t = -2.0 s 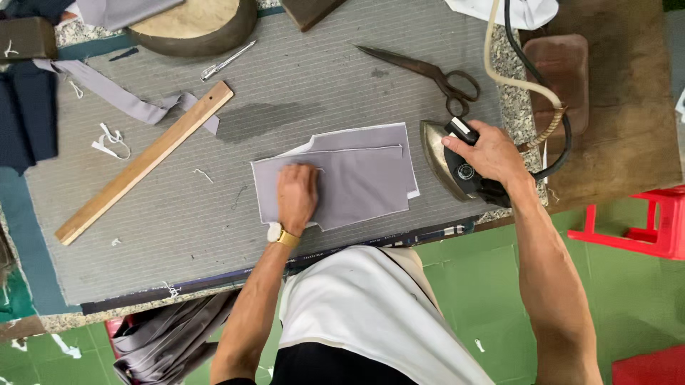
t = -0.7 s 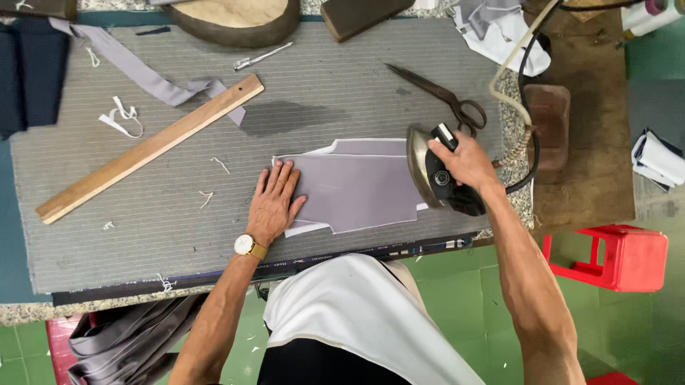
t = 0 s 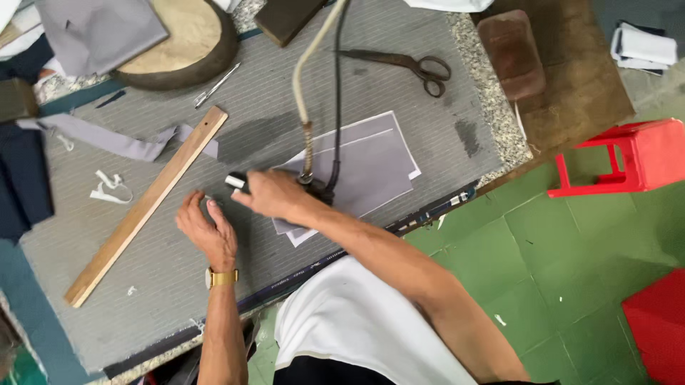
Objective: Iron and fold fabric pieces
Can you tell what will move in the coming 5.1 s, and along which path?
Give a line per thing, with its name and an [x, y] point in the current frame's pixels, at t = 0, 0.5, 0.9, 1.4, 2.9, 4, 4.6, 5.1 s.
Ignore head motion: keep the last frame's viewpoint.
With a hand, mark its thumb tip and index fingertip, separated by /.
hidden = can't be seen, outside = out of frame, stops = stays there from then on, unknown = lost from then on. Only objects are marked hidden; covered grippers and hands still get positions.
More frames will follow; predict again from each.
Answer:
steam iron with black handle: [280, 190] [374, 174] [370, 180] [279, 188] [527, 54] stops
small gray and white fabric panels: [353, 171] [353, 171] [353, 171] [353, 171] [392, 132] [403, 127] [338, 112] [327, 135]
left hand: [211, 200]/[204, 192] [268, 199]/[252, 191] [247, 227]/[234, 226] [239, 245]/[227, 248] [296, 203]/[286, 210] [349, 169]/[343, 166] [309, 161]/[297, 174] [308, 167]/[297, 171]
right hand: [231, 197]/[252, 191] [366, 154]/[373, 155] [343, 181]/[353, 169] [236, 217]/[250, 205] [530, 8]/[541, 28] outside outside outside

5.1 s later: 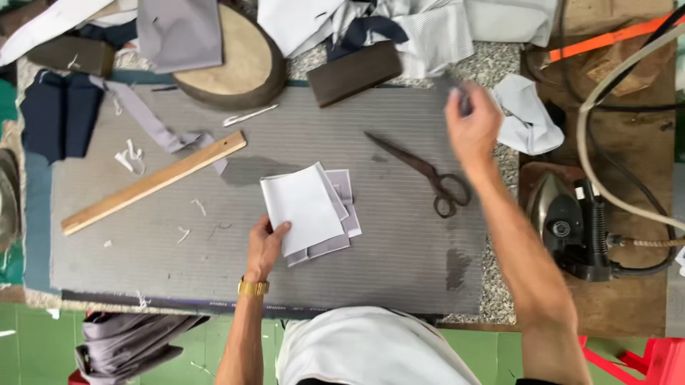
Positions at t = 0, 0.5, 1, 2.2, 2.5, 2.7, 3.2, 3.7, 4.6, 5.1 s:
small gray and white fabric panels: [310, 212] [281, 219] [312, 204] [481, 66] stops
bunch of small gray fabric pieces: [458, 94] [307, 211] [331, 194] [473, 95] stops
large tailor's scissors: [427, 171] [427, 171] [427, 171] [427, 171] [428, 147] [440, 137] [435, 134] stops
wooden ruler: [153, 183] [153, 183] [153, 183] [153, 183] [153, 183] [133, 183] outside stops
long gray fabric strip: [158, 130] [158, 130] [158, 130] [158, 130] [158, 130] [158, 130] [153, 117] outside [213, 0] [213, 0]
navy fabric pieces: [61, 115] [61, 115] [61, 115] [61, 115] [61, 115] [61, 115] [61, 115] [7, 68] [36, 81] [36, 81]
left hand: [289, 224]/[283, 219] [282, 225]/[278, 223] [305, 218]/[290, 214] [275, 232]/[254, 216] [198, 217]/[163, 206] [167, 196]/[138, 184] [89, 141]/[32, 121] [10, 75]/outside [138, 161]/[125, 142] [191, 177]/[187, 162]
right hand: [456, 91]/[459, 87] [321, 252]/[305, 243] [320, 222]/[337, 198] [425, 152]/[453, 132] [410, 145]/[409, 128] [393, 128]/[404, 107] [178, 154]/[170, 132] outside [181, 227]/[182, 199] [277, 185]/[275, 173]

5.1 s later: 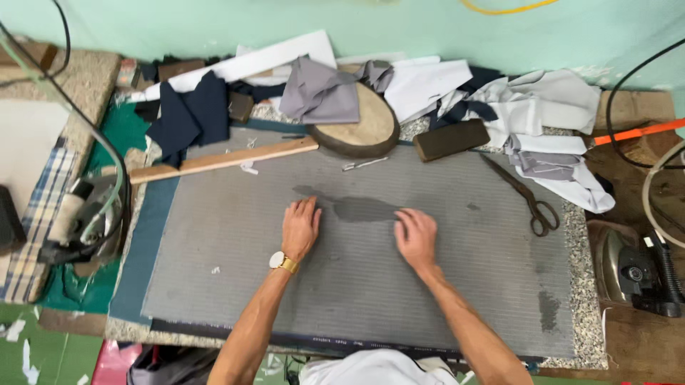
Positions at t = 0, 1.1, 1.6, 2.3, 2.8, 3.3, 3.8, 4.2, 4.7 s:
clear white pen: [365, 164] outside hidden hidden hidden hidden hidden hidden hidden
gray trouser leg panel: hidden hidden hidden outside outside [275, 374] [408, 210] [394, 205] [373, 220]
left hand: [319, 211]/[317, 197] [317, 4]/outside [328, 270]/[318, 263] outside outside outside [336, 253]/[318, 237] [335, 248]/[319, 254] [218, 200]/[229, 197]
right hand: [397, 222]/[395, 212] [441, 232]/[445, 218] [447, 232]/[450, 217] [437, 293]/[431, 280] [320, 339]/[311, 331] [308, 304]/[304, 280] [500, 267]/[508, 247] [490, 231]/[494, 212] [532, 229]/[534, 223]

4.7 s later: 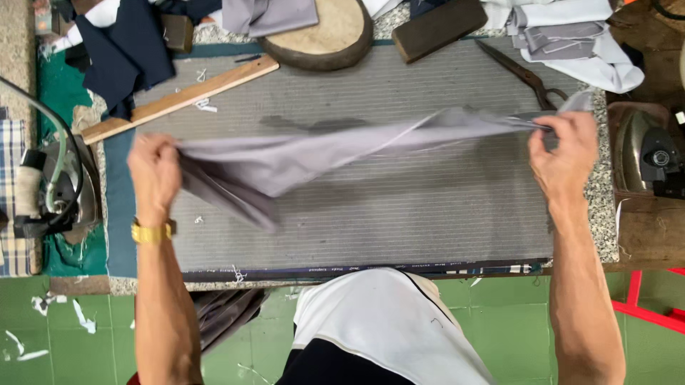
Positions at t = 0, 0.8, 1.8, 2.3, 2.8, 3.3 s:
gray trouser leg panel: [348, 148] [335, 148] [364, 195] [356, 131] [350, 151] [332, 182]
left hand: [166, 150]/[180, 146] [269, 164]/[265, 157] [249, 168]/[249, 163] [130, 133]/[125, 124] [194, 197]/[199, 195] [226, 212]/[220, 192]
right hand: [536, 129]/[538, 122] [524, 176]/[517, 167] [500, 176]/[499, 154] [588, 101]/[595, 102] [512, 192]/[511, 183] [486, 202]/[494, 188]

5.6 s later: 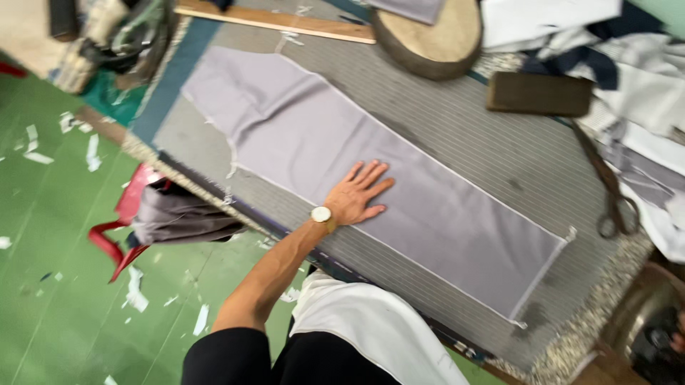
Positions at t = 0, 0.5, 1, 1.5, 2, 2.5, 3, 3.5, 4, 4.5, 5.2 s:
steam iron with black handle: [655, 337] [583, 348] [365, 202] [472, 208] [539, 269] [346, 131] [287, 165] [266, 149] [357, 203] [541, 302] [511, 200]
left hand: [386, 209]/[394, 180] [387, 206]/[394, 179] [295, 163]/[298, 142] [294, 162]/[296, 140] [292, 159]/[294, 137] [249, 147]/[250, 130] [191, 135]/[182, 129] [195, 138]/[185, 131] [277, 155]/[276, 147] [305, 166]/[304, 154] [313, 171]/[304, 156]
right hand: [666, 292]/[669, 314] [574, 317]/[612, 330] [320, 186]/[340, 180] [466, 165]/[481, 178] [551, 232]/[564, 253] [307, 97]/[332, 107] [231, 168]/[255, 166] [211, 145]/[235, 148] [323, 179]/[335, 184] [551, 280]/[560, 288] [485, 174]/[495, 180]

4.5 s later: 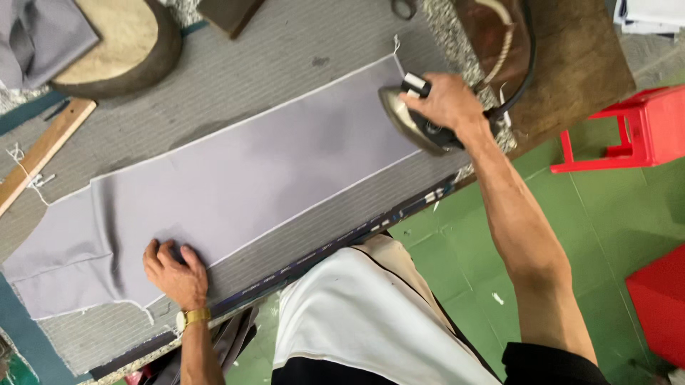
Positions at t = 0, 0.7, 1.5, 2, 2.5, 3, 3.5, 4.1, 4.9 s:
steam iron with black handle: [426, 115] [323, 84] [516, 41] [518, 29] stops
large tailor's scissors: [402, 7] [402, 7] [402, 7] [402, 7] outside [467, 64] [467, 83] [482, 113] [444, 206]
left hand: [184, 248]/[170, 242] [200, 239]/[180, 241] [204, 241]/[178, 241] [225, 227]/[197, 227] [226, 227]/[199, 226] [226, 225]/[199, 225] [227, 226]/[200, 225] [324, 148]/[311, 132] [320, 152]/[308, 134]
right hand: [404, 99]/[418, 94] [278, 94]/[294, 87] outside/[523, 24] [475, 3]/outside [406, 6]/outside [473, 108]/[462, 95] [467, 118]/[467, 104] [473, 157]/[469, 160] [441, 235]/[441, 227]

